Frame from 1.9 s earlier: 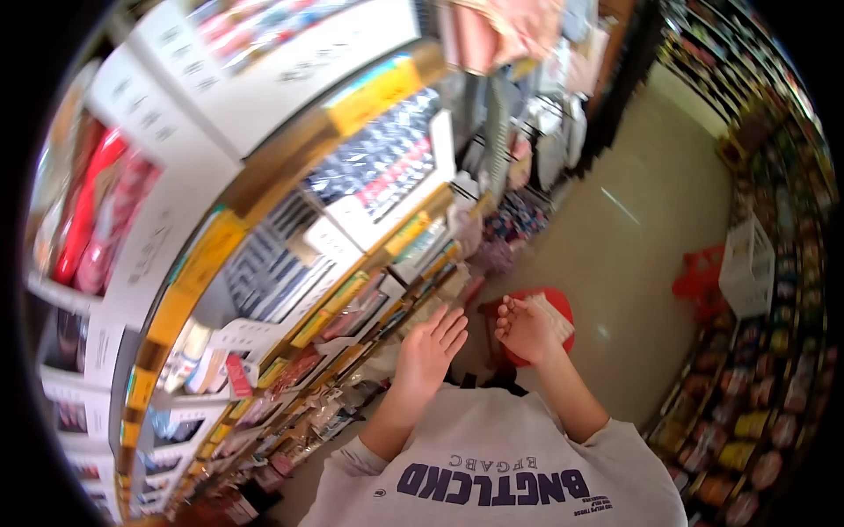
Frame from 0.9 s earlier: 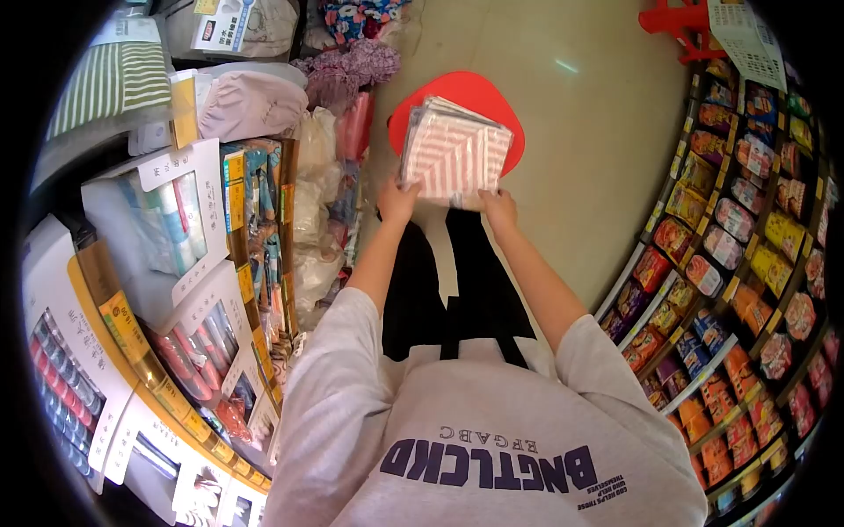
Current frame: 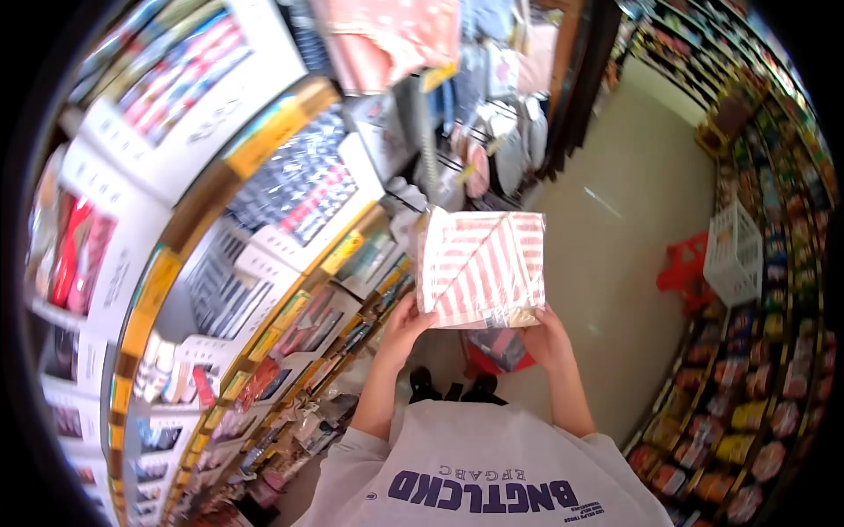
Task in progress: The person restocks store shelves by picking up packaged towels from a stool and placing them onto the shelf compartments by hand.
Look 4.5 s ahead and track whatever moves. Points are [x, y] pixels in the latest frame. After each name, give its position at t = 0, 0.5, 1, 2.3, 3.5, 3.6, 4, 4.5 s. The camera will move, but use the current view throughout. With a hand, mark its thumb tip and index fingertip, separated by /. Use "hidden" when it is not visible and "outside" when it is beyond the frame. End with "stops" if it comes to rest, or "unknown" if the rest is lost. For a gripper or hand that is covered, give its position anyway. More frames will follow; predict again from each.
pink and white striped packaged towel: [483, 269] [270, 288] [210, 314] [205, 297] hidden hidden hidden [220, 291]
dark gray packaged towel with pink band: [497, 347] [497, 347] [497, 347] [497, 347] [497, 347] [497, 347] [487, 370] [450, 328]
left hand: [434, 315]/[430, 292] [258, 374]/[245, 337] [200, 382]/[199, 349] [217, 339]/[217, 311] [466, 336]/[459, 329] [472, 333]/[464, 323] [470, 364]/[463, 366] [416, 346]/[410, 335]
right hand: [539, 310]/[524, 291] [351, 316]/[317, 296] [259, 317]/[242, 301] [236, 290]/[228, 300] [520, 367]/[521, 369] [520, 358]/[521, 362] [510, 373]/[509, 378] [478, 350]/[476, 337]

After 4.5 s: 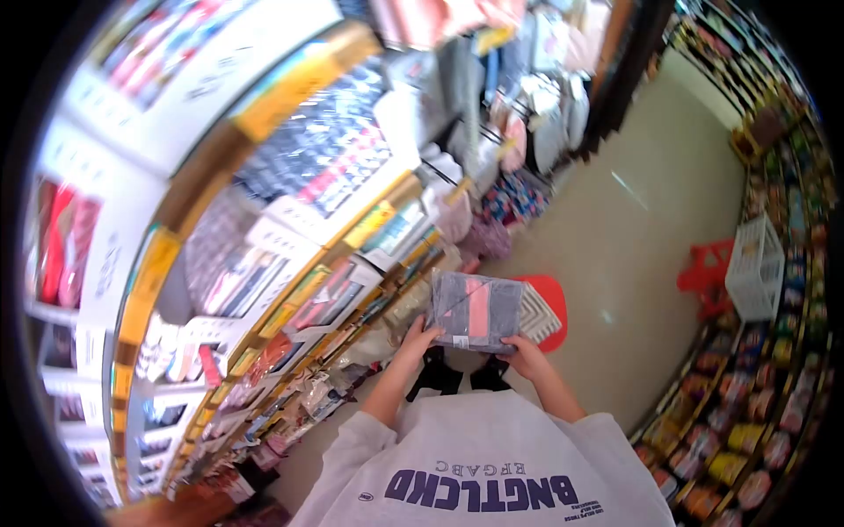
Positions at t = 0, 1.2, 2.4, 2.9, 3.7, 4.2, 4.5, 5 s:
dark gray packaged towel with pink band: [476, 312] [208, 291] [208, 258] stops
gray and white striped packaged towel: [535, 314] [535, 314] [535, 314] [535, 314] [523, 322] [489, 362] [476, 301] [300, 274]
left hand: [441, 331]/[434, 317] [199, 359]/[207, 334] [328, 318]/[301, 288] [450, 332]/[449, 326] [506, 319]/[498, 304] [474, 356]/[466, 352] [439, 316]/[433, 298] [259, 366]/[242, 335]
right hand: [505, 340]/[503, 325] [243, 256]/[237, 255] [344, 277]/[325, 286] [512, 335]/[501, 333] [535, 340]/[536, 339] [510, 375]/[506, 375] [507, 334]/[501, 322] [353, 326]/[336, 297]

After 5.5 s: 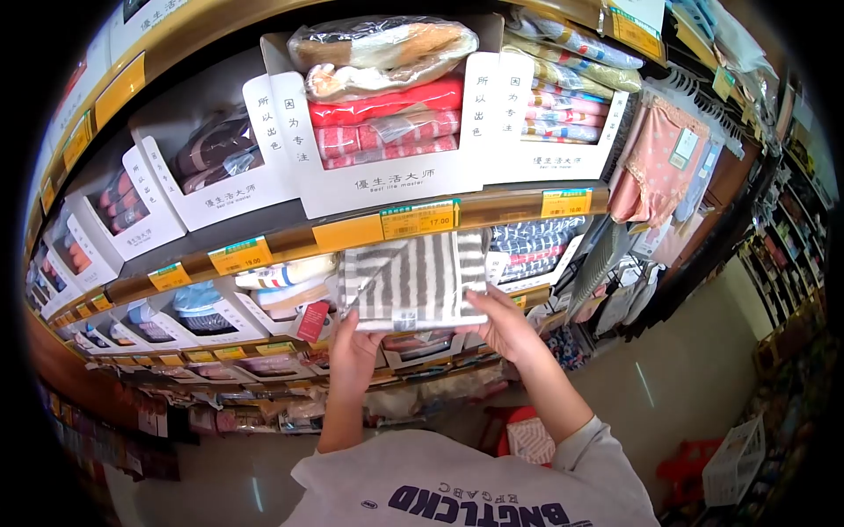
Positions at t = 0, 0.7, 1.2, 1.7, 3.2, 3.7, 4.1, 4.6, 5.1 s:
gray and white striped packaged towel: [414, 279] [414, 244] [397, 247] stops
pink and white striped packaged towel: [530, 440] [530, 440] [530, 440] [530, 440] [529, 454] [578, 374] [553, 343] [494, 298] [424, 283]
left hand: [351, 314]/[361, 296] [381, 270]/[402, 252] [399, 294]/[409, 262] [505, 389]/[510, 386] [512, 446]/[509, 442] [549, 400]/[542, 371] [511, 390]/[500, 346] [444, 359]/[428, 308] [363, 328]/[344, 287]
right hand: [473, 293]/[461, 283] [470, 248]/[434, 248] [495, 277]/[457, 273] [567, 376]/[547, 371] [545, 473]/[540, 470] [608, 423]/[597, 402] [603, 398]/[588, 369] [566, 346]/[542, 327] [489, 307]/[473, 297]

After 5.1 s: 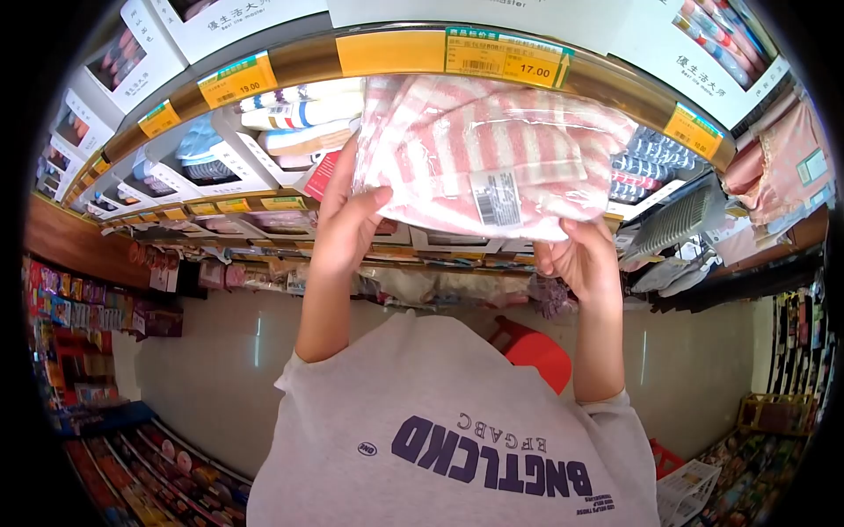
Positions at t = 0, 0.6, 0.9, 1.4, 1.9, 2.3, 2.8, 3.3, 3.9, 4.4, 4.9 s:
pink and white striped packaged towel: [485, 155] [486, 134] [466, 129] [449, 110] [471, 92] [467, 87] hidden hidden hidden hidden hidden
left hand: [382, 194]/[371, 134] [401, 140]/[409, 100] [389, 125]/[413, 98] [394, 118]/[424, 96] [454, 141]/[465, 97] [447, 128]/[456, 93] [349, 275]/[364, 267] [326, 260]/[334, 248] [342, 260]/[354, 250] [397, 260]/[412, 251] [467, 99]/[500, 79]
right hand: [568, 218]/[548, 196] [602, 150]/[569, 143] [591, 154]/[561, 145] [588, 122]/[567, 106] [522, 98]/[540, 85] [492, 104]/[506, 71] [536, 311]/[540, 294] [529, 350]/[537, 338] [473, 393]/[475, 388] [474, 407]/[477, 402] [490, 393]/[492, 393]

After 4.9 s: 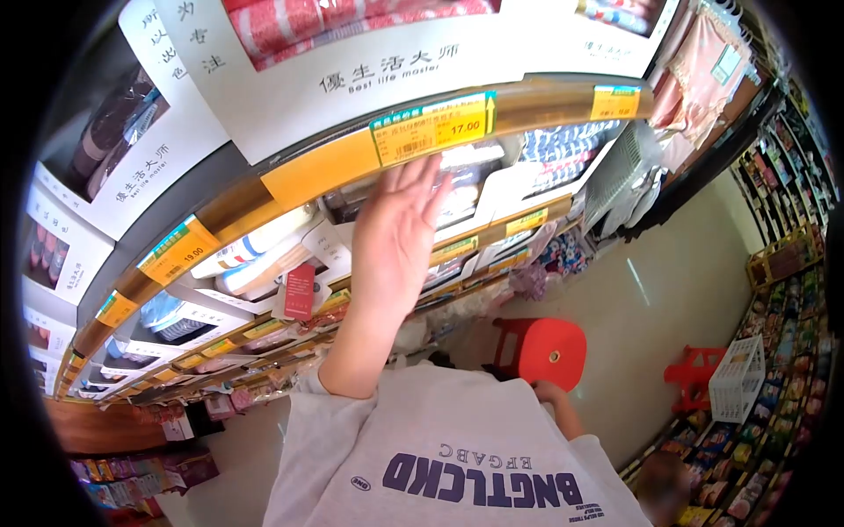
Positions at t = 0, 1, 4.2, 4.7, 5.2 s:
pink and white striped packaged towel: hidden [500, 259] [744, 354] [711, 363] [543, 336]
left hand: [413, 187]/[429, 145] [493, 346]/[481, 301] [707, 458]/[716, 372] [673, 489]/[679, 385] [524, 427]/[500, 348]

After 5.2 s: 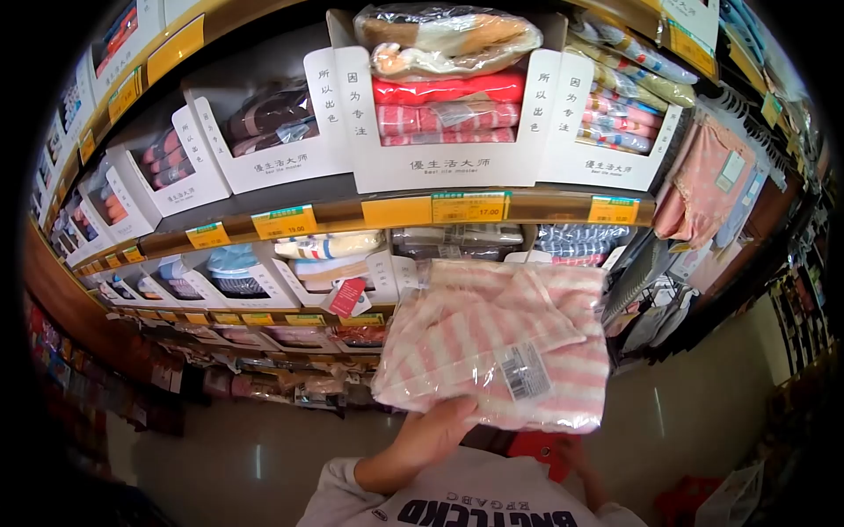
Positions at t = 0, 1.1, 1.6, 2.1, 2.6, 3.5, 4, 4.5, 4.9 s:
pink and white striped packaged towel: [498, 345] [443, 270] [433, 286] [437, 264] [432, 252] [461, 238] [477, 230] stops
blue and white checked packaged towel: [580, 236] [580, 236] [580, 236] [580, 236] [580, 236] [580, 236] [580, 236] [577, 239] [597, 262]
left hand: [466, 401]/[470, 351] [404, 293]/[378, 260] [379, 314]/[359, 271] [375, 263]/[370, 224] [385, 241]/[376, 216] [431, 267]/[421, 231] [446, 282]/[439, 241] [567, 264]/[562, 238] [551, 270]/[556, 268]
right hand: [557, 432]/[553, 426] [493, 290]/[492, 269] [500, 274]/[503, 268] [478, 256]/[520, 230] [448, 278]/[465, 216] [453, 229]/[461, 208] [496, 294]/[513, 262] [603, 226]/[595, 233] [615, 294]/[613, 316]

